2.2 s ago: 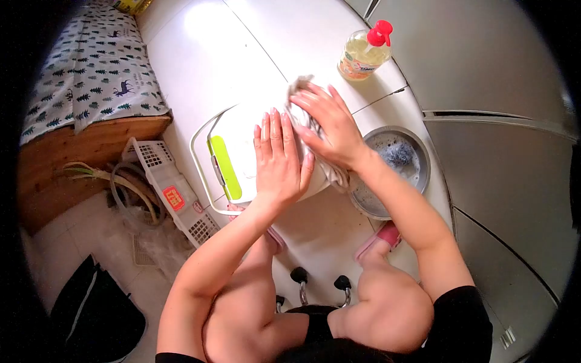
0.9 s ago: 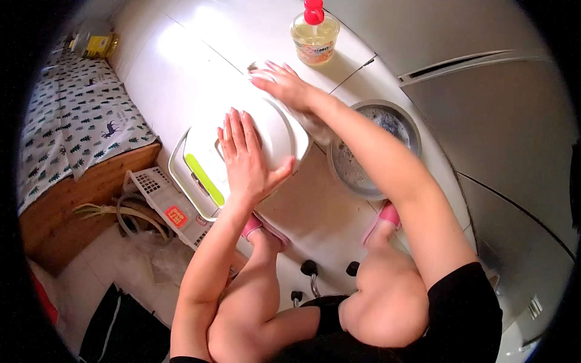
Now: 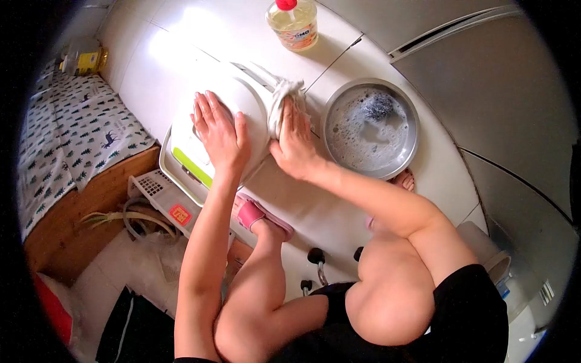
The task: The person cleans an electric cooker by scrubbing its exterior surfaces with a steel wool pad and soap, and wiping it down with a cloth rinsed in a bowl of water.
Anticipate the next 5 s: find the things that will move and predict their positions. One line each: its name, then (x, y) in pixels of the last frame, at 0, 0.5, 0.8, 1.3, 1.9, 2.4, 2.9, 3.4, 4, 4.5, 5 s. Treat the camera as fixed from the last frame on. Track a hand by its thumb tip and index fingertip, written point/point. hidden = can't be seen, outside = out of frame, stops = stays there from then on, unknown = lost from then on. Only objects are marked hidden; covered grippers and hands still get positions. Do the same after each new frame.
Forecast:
white electric rice cooker with green panel: (227, 134) (229, 131) (223, 132) (214, 138) (213, 144) (210, 142) (207, 146) (213, 139) (242, 119) (247, 123) (248, 125)
white cleaning cloth: (284, 104) (268, 144) (257, 113) (223, 73) (249, 112) (242, 117) (264, 101) (292, 94) (297, 98) (257, 65) (292, 82)
left hand: (240, 113)/(207, 92) (235, 116)/(208, 92) (236, 118)/(209, 93) (205, 131)/(180, 110) (202, 138)/(184, 116) (206, 140)/(189, 118) (208, 140)/(193, 119) (227, 133)/(214, 112) (259, 88)/(236, 66) stops
right hand: (272, 143)/(288, 100) (259, 136)/(267, 121) (235, 73)/(244, 61) (195, 123)/(183, 104) (255, 160)/(231, 153) (250, 139)/(228, 120) (233, 132)/(223, 115) (299, 92)/(292, 71) (302, 114)/(302, 94) (251, 56)/(246, 53) (284, 83)/(289, 76)

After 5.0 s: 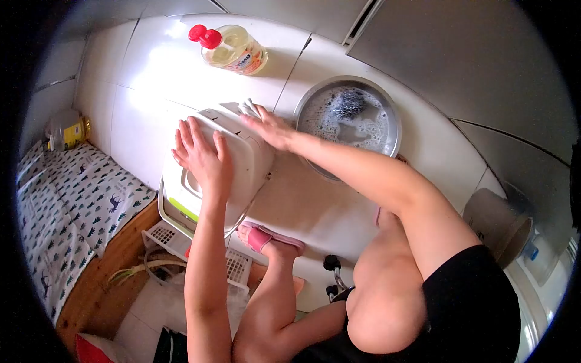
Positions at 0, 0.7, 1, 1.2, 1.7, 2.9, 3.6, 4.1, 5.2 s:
white electric rice cooker with green panel: (221, 168) (222, 170) (218, 172) (213, 172) (215, 176) (196, 187) (189, 199) (198, 193) (200, 193)
white cleaning cloth: (251, 111) (258, 184) (258, 178) (258, 152) (194, 101) (209, 113) (229, 185) (228, 157) (168, 154)
left hand: (216, 134)/(190, 117) (216, 134)/(189, 118) (217, 134)/(190, 119) (218, 132)/(189, 118) (206, 134)/(190, 118) (239, 192)/(225, 172) (201, 198)/(174, 189) stops
right hand: (239, 118)/(249, 104) (248, 201)/(263, 175) (248, 190)/(266, 164) (246, 170)/(264, 141) (196, 118)/(207, 91) (196, 121)/(201, 109) (240, 207)/(225, 181) (184, 147)/(191, 136) (169, 164)/(171, 149)

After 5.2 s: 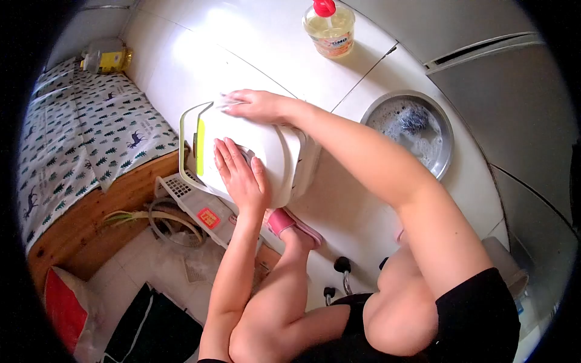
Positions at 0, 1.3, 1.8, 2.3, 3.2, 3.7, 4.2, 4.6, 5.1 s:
white electric rice cooker with green panel: (252, 154) (270, 147) (274, 145) (274, 149) (260, 134) (240, 133) (211, 143) (218, 151) (219, 144)
white cleaning cloth: (227, 103) (310, 119) (332, 132) (327, 146) (327, 114) (309, 96) (232, 134) (202, 82) (239, 89)
left hand: (254, 159)/(226, 139) (255, 157)/(228, 137) (275, 157)/(243, 133) (298, 184)/(254, 145) (223, 150)/(186, 127) (178, 161)/(188, 147) (189, 153)/(159, 139) (207, 152)/(178, 127) (185, 166)/(166, 146)
right hand: (227, 112)/(228, 99) (306, 120)/(302, 118) (327, 137)/(329, 126) (323, 142)/(321, 139) (330, 127)/(318, 106) (320, 125)/(303, 83) (254, 164)/(235, 110) (199, 108)/(200, 75) (242, 91)/(241, 71)

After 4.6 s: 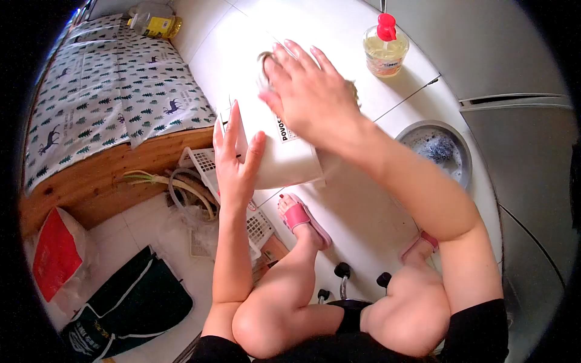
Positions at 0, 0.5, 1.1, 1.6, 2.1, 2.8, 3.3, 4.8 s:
white electric rice cooker with green panel: (271, 136) (268, 131) (274, 135) (280, 135) (297, 132) (302, 131) (299, 134) (308, 135)
white cleaning cloth: (272, 71) (299, 86) (296, 113) (306, 179) (336, 136) (294, 173) (340, 154) (348, 146)
left hand: (261, 135)/(235, 105) (233, 142)/(216, 120) (218, 157)/(211, 138) (221, 156)/(208, 132) (275, 143)/(251, 107) (276, 143)/(253, 108) (272, 150)/(253, 114) (285, 158)/(277, 127)
right hand: (265, 93)/(270, 64) (303, 89)/(302, 69) (302, 130)/(296, 109) (311, 198)/(300, 187) (333, 150)/(335, 133) (305, 192)/(299, 175) (338, 165)/(339, 151) (329, 157)/(329, 138)

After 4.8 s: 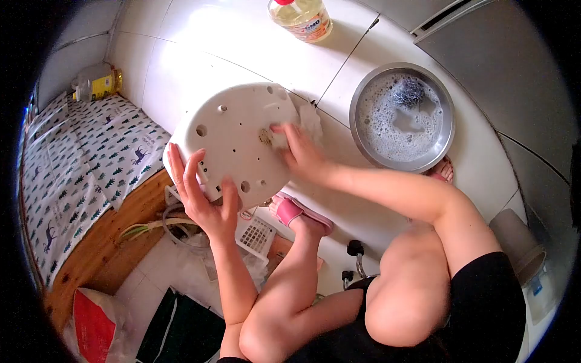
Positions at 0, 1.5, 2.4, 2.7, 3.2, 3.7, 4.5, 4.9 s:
white electric rice cooker with green panel: (236, 143) (238, 141) (226, 147) (225, 146) (229, 149) (226, 152) (215, 156) (213, 151)
white cleaning cloth: (300, 129) (242, 86) (236, 102) (228, 122) (267, 130) (237, 121) (196, 157) (247, 84)
left hand: (225, 176)/(201, 151) (222, 179)/(202, 155) (220, 181)/(201, 156) (219, 180)/(202, 156) (218, 193)/(205, 169) (218, 193)/(207, 171) (223, 192)/(199, 181) (225, 191)/(200, 184)
right hand: (285, 148)/(276, 129) (233, 91)/(231, 83) (234, 116)/(224, 95) (234, 137)/(221, 115) (279, 115)/(267, 125) (239, 138)/(227, 126) (196, 162)/(175, 150) (245, 90)/(241, 88)

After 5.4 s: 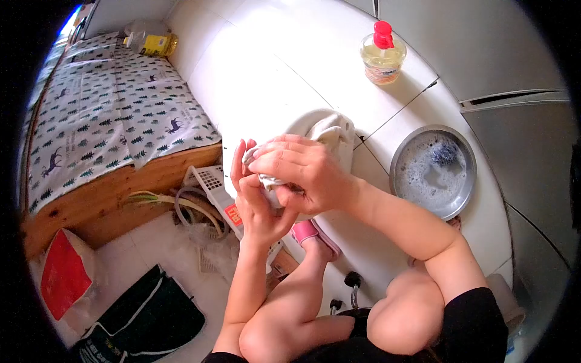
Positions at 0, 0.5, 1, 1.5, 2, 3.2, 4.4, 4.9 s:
white electric rice cooker with green panel: (286, 150) (281, 160) (284, 161) (292, 161) (316, 156) (308, 158) (299, 159) (280, 159)
white cleaning cloth: (313, 141) (305, 125) (310, 164) (309, 191) (368, 136) (349, 151) (345, 142) (376, 171)
left hand: (298, 188)/(261, 168) (287, 189)/(261, 179) (285, 189)/(257, 171) (277, 188)/(255, 139) (288, 178)/(260, 137) (279, 177)/(252, 136) (295, 173)/(277, 129) (329, 199)/(332, 141)
right hand: (279, 185)/(257, 167) (297, 115)/(293, 99) (312, 191)/(291, 157) (317, 209)/(300, 183) (365, 142)/(371, 119) (338, 163)/(352, 138) (337, 140)/(346, 126) (370, 143)/(353, 144)

